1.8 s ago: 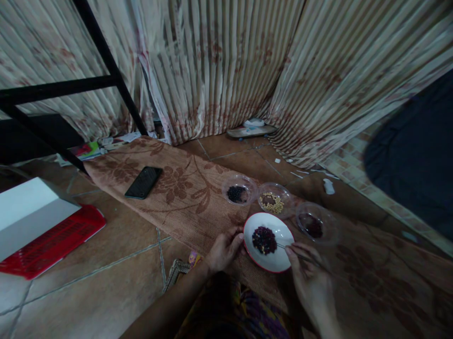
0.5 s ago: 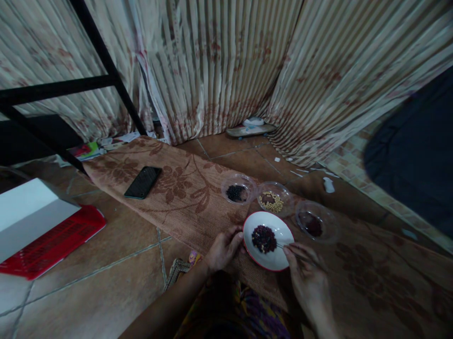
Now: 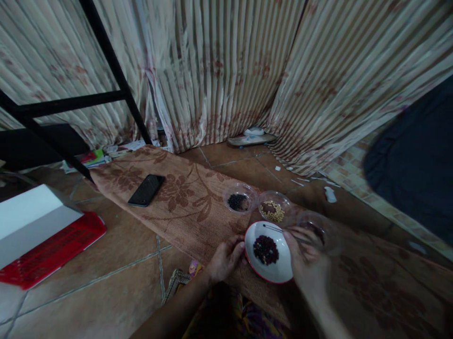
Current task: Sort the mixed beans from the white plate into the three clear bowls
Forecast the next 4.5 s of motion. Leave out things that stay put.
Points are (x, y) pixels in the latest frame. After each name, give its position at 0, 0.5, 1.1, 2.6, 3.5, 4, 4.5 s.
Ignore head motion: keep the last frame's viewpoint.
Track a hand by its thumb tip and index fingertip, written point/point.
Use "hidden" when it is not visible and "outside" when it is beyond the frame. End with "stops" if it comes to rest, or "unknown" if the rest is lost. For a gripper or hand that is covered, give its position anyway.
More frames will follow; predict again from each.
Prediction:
thin metal chopsticks: (292, 236) (285, 217) (303, 271) (299, 258) (302, 247) (310, 266) (304, 268)
right hand: (285, 234)/(281, 234) (276, 216)/(273, 216) (294, 267)/(294, 266) (292, 255)/(291, 256) (293, 244)/(293, 240) (302, 260)/(303, 261) (296, 266)/(295, 263)

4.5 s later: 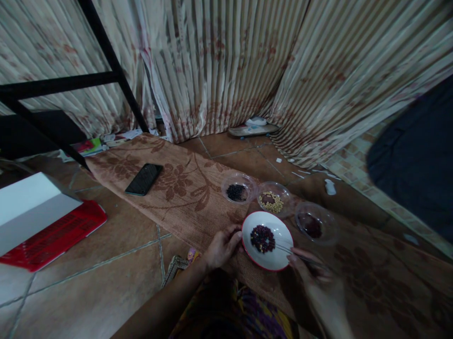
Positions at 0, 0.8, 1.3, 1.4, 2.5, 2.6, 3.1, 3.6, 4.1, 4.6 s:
thin metal chopsticks: (300, 257) (296, 258) (295, 258) (295, 257) (291, 214) (297, 227) (295, 253) stops
right hand: (291, 255)/(292, 252) (286, 257)/(285, 255) (285, 256)/(284, 254) (285, 256)/(285, 253) (284, 212)/(283, 210) (290, 226)/(289, 225) (288, 252)/(285, 250) (284, 250)/(283, 248) stops

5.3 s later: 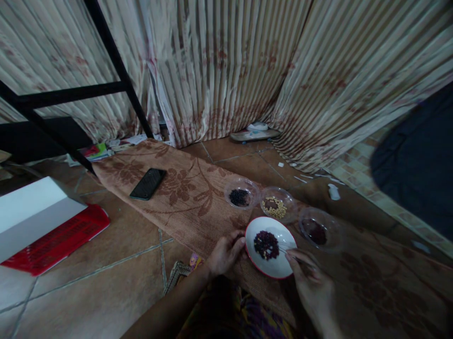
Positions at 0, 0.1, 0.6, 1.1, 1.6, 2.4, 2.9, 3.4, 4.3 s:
thin metal chopsticks: (297, 258) (297, 257) (294, 225) (296, 226) (296, 255) (293, 254) (295, 253) (294, 253) (291, 218)
right hand: (289, 257)/(287, 255) (289, 257)/(287, 255) (283, 224)/(281, 222) (289, 224)/(289, 222) (288, 254)/(287, 251) (284, 253)/(281, 251) (287, 252)/(285, 250) (286, 252)/(284, 250) (282, 217)/(280, 214)

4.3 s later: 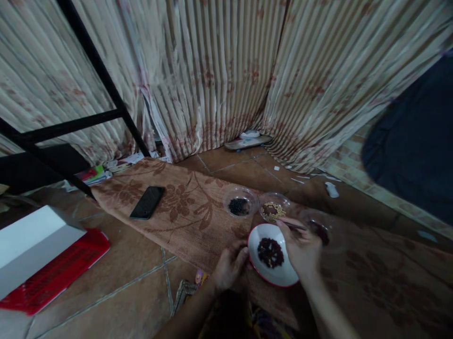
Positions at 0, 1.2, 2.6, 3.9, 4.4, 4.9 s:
thin metal chopsticks: (290, 224) (298, 258) (289, 226) (300, 264) stops
right hand: (281, 223)/(279, 221) (289, 257)/(287, 254) (278, 225)/(276, 223) (291, 264)/(290, 262) stops

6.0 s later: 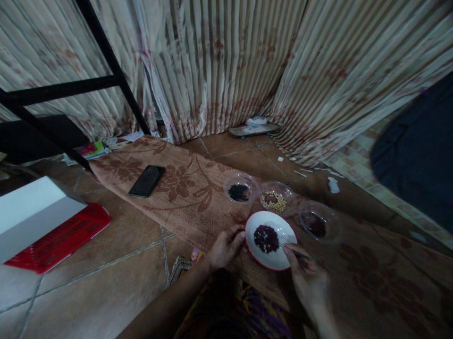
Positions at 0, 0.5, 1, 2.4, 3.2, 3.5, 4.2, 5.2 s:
thin metal chopsticks: (295, 251) (297, 244) (280, 203) (288, 250) stops
right hand: (286, 250)/(285, 249) (291, 242)/(290, 242) (271, 200)/(269, 200) (282, 250)/(279, 248) stops

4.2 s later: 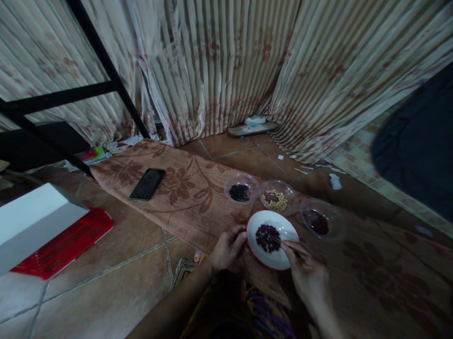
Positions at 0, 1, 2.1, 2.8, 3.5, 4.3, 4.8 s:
thin metal chopsticks: (292, 248) (292, 246) (284, 209) (293, 247) stops
right hand: (285, 247)/(281, 246) (285, 247)/(282, 245) (275, 209)/(273, 207) (286, 247)/(282, 244) stops

